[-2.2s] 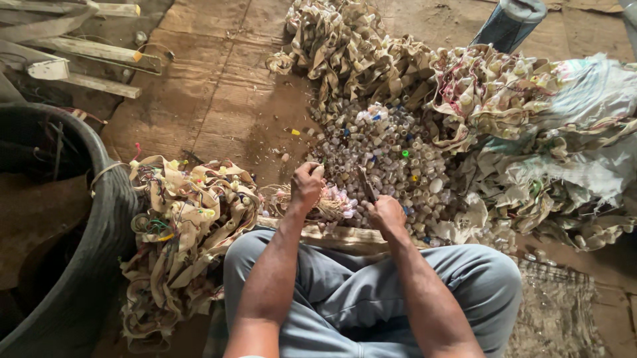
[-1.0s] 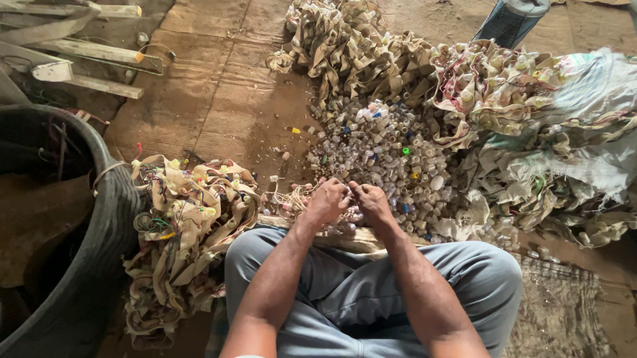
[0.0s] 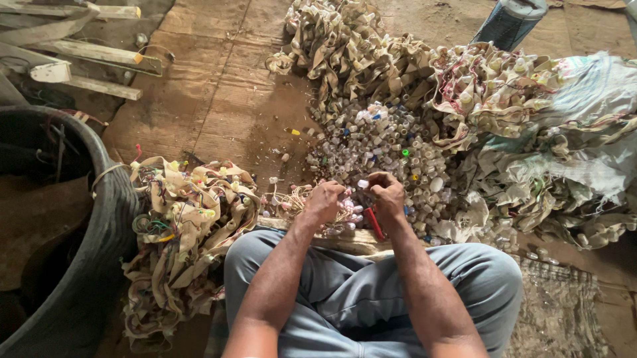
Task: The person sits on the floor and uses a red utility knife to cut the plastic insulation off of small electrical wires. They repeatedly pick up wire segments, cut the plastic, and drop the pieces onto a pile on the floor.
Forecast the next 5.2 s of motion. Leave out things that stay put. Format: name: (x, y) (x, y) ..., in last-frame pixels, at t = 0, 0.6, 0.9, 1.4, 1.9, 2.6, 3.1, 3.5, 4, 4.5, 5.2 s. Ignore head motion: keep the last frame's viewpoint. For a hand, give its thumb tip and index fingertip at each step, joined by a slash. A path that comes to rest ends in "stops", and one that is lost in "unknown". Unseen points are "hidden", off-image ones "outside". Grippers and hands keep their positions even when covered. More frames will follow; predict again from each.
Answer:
red-handled cutting pliers: (371, 217) (371, 217) (373, 216) (368, 195) (353, 202) (354, 199) (374, 187) (373, 207) (371, 212) (369, 217) (369, 217)
left hand: (337, 199)/(343, 196) (350, 199)/(347, 191) (342, 185)/(346, 184) (337, 181)/(341, 183) (325, 174)/(327, 173) (325, 177)/(331, 176) (327, 175)/(328, 173) (335, 173)/(333, 175) (335, 216)/(332, 207) (348, 189)/(345, 181) (343, 189)/(346, 192)
right hand: (372, 185)/(372, 174) (363, 181)/(361, 191) (367, 193)/(376, 193) (365, 208)/(368, 205) (361, 217)/(362, 211) (358, 214)/(359, 205) (365, 193)/(368, 204) (363, 208)/(376, 215) (347, 197)/(340, 186) (355, 176)/(353, 190) (358, 189)/(356, 187)

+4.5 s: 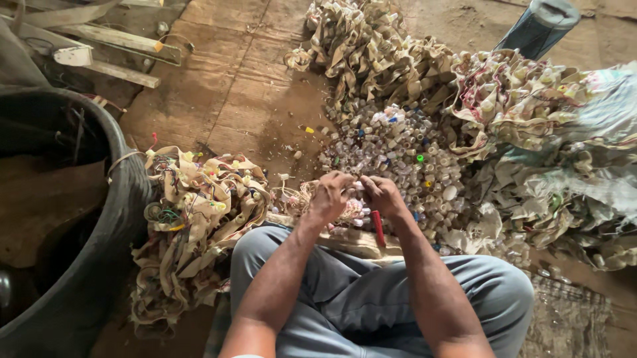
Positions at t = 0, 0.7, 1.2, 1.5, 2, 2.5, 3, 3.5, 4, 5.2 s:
red-handled cutting pliers: (377, 221) (377, 221) (377, 221) (377, 221) (377, 221) (374, 218) (365, 193) (365, 198) (364, 199) (377, 191)
left hand: (355, 189)/(353, 180) (350, 189)/(353, 192) (348, 190)/(354, 189) (351, 191)/(357, 189) (357, 189)/(358, 185) (349, 182)/(350, 188) (340, 174)/(345, 180) (338, 175)/(344, 183) (329, 176)/(331, 187) (335, 170)/(330, 160)
right hand: (363, 177)/(360, 190) (366, 189)/(364, 187) (370, 186)/(366, 186) (381, 176)/(387, 166) (370, 183)/(367, 180) (375, 214)/(392, 204) (370, 217)/(367, 215) (367, 216)/(374, 213) (368, 218)/(378, 216) (372, 204)/(381, 214)

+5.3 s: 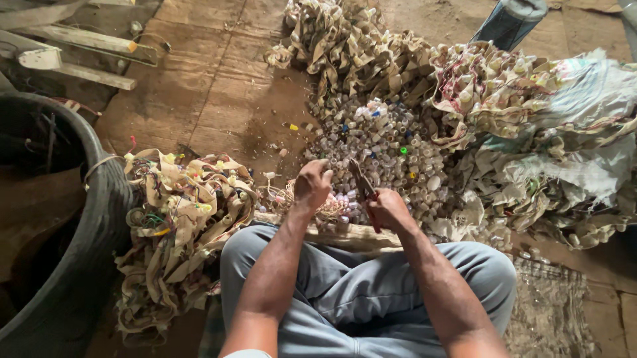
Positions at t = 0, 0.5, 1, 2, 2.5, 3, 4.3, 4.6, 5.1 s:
red-handled cutting pliers: (365, 190) (370, 216) (370, 216) (370, 216) (370, 216) (370, 216) (354, 194) stops
left hand: (331, 168)/(327, 159) (340, 196)/(342, 194) (350, 191)/(349, 189) (341, 193)/(347, 187) (351, 188)/(350, 185) (348, 189)/(348, 186) (323, 171)/(327, 177) (328, 176)/(330, 183) (328, 175)/(331, 178)
right hand: (362, 203)/(369, 207) (360, 194)/(368, 182) (359, 179)/(356, 193) (359, 185)/(356, 183) (359, 182)/(355, 184) (362, 178)/(359, 183) (363, 211)/(361, 208) stops

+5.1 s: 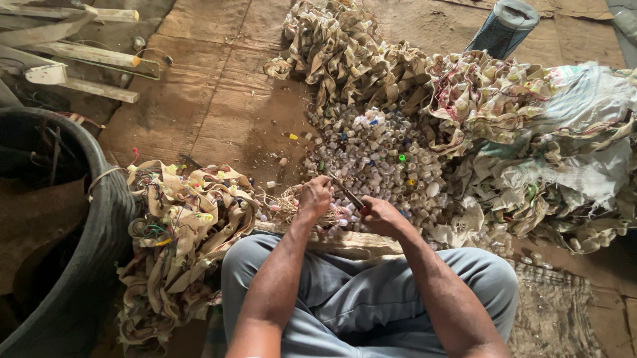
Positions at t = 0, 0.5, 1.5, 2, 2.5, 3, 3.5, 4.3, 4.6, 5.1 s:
red-handled cutting pliers: (355, 201) (357, 201) (369, 197) (374, 225) (374, 225) (374, 225) (374, 225) (374, 226) (364, 210) (356, 205)
left hand: (328, 183)/(331, 186) (325, 184)/(330, 186) (332, 188)/(334, 183) (344, 194)/(350, 192) (343, 195)/(349, 194) (341, 196)/(347, 192) (349, 192)/(347, 190) (341, 187)/(343, 188) (341, 184)/(340, 183) (324, 177)/(328, 184)
right hand: (364, 214)/(362, 211) (358, 214)/(362, 206) (366, 207)/(371, 215) (365, 187)/(359, 193) (358, 192)/(355, 188) (357, 196)/(355, 189) (369, 189)/(373, 175) (366, 209)/(377, 193) (369, 224)/(377, 220) (360, 221)/(365, 219)

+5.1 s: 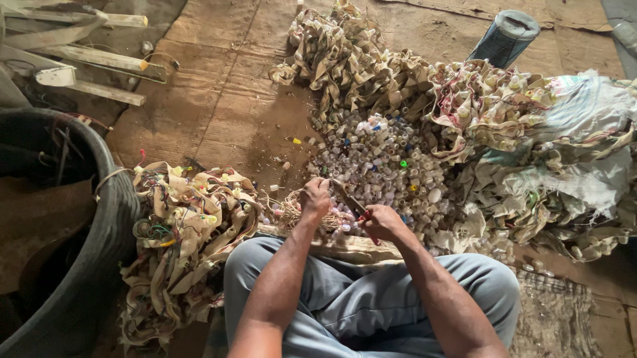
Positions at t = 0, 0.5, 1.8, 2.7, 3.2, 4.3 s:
red-handled cutting pliers: (356, 208) (354, 207) (368, 221) (372, 232) stops
tangled thin wire string with small bulbs: (315, 212) (315, 211) (311, 214) (314, 217) (316, 219) (319, 227)
left hand: (325, 180)/(329, 187) (329, 183)/(331, 186) (332, 183)/(330, 185) (338, 209)/(342, 207) (334, 208)/(343, 203) (349, 211)/(348, 201)
right hand: (360, 224)/(365, 222) (360, 221)/(362, 219) (370, 209)/(374, 198) (351, 198)/(352, 200) (354, 200)/(352, 203) (364, 209)/(358, 206)

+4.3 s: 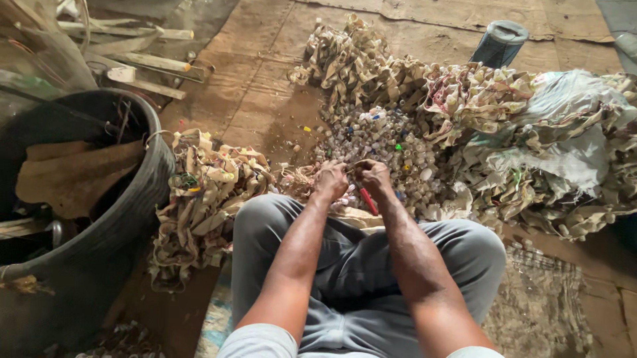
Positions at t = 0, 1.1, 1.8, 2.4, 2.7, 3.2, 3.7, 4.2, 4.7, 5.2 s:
red-handled cutting pliers: (366, 198) (366, 198) (356, 181) (356, 182) (356, 183) (359, 180) (366, 174) (369, 185) (366, 198) (366, 198)
tangled thin wire string with small bulbs: (318, 185) (310, 183) (309, 176) (309, 172) (311, 176) stops
left hand: (344, 172)/(344, 164) (330, 167)/(332, 164) (336, 161)/(337, 162) (330, 151)/(329, 148) (330, 162)/(336, 154) (332, 164)/(336, 152) (335, 157)/(332, 147) (339, 189)/(341, 181) (348, 176)/(352, 171) (347, 177)/(348, 177)
right hand: (357, 171)/(353, 168) (371, 196)/(372, 194) (359, 194)/(360, 189) (365, 203)/(357, 196) (365, 202)/(358, 196) (357, 188)/(359, 196) (368, 186)/(368, 188) (371, 186)/(379, 180) (363, 175)/(357, 179) (358, 172)/(358, 171)

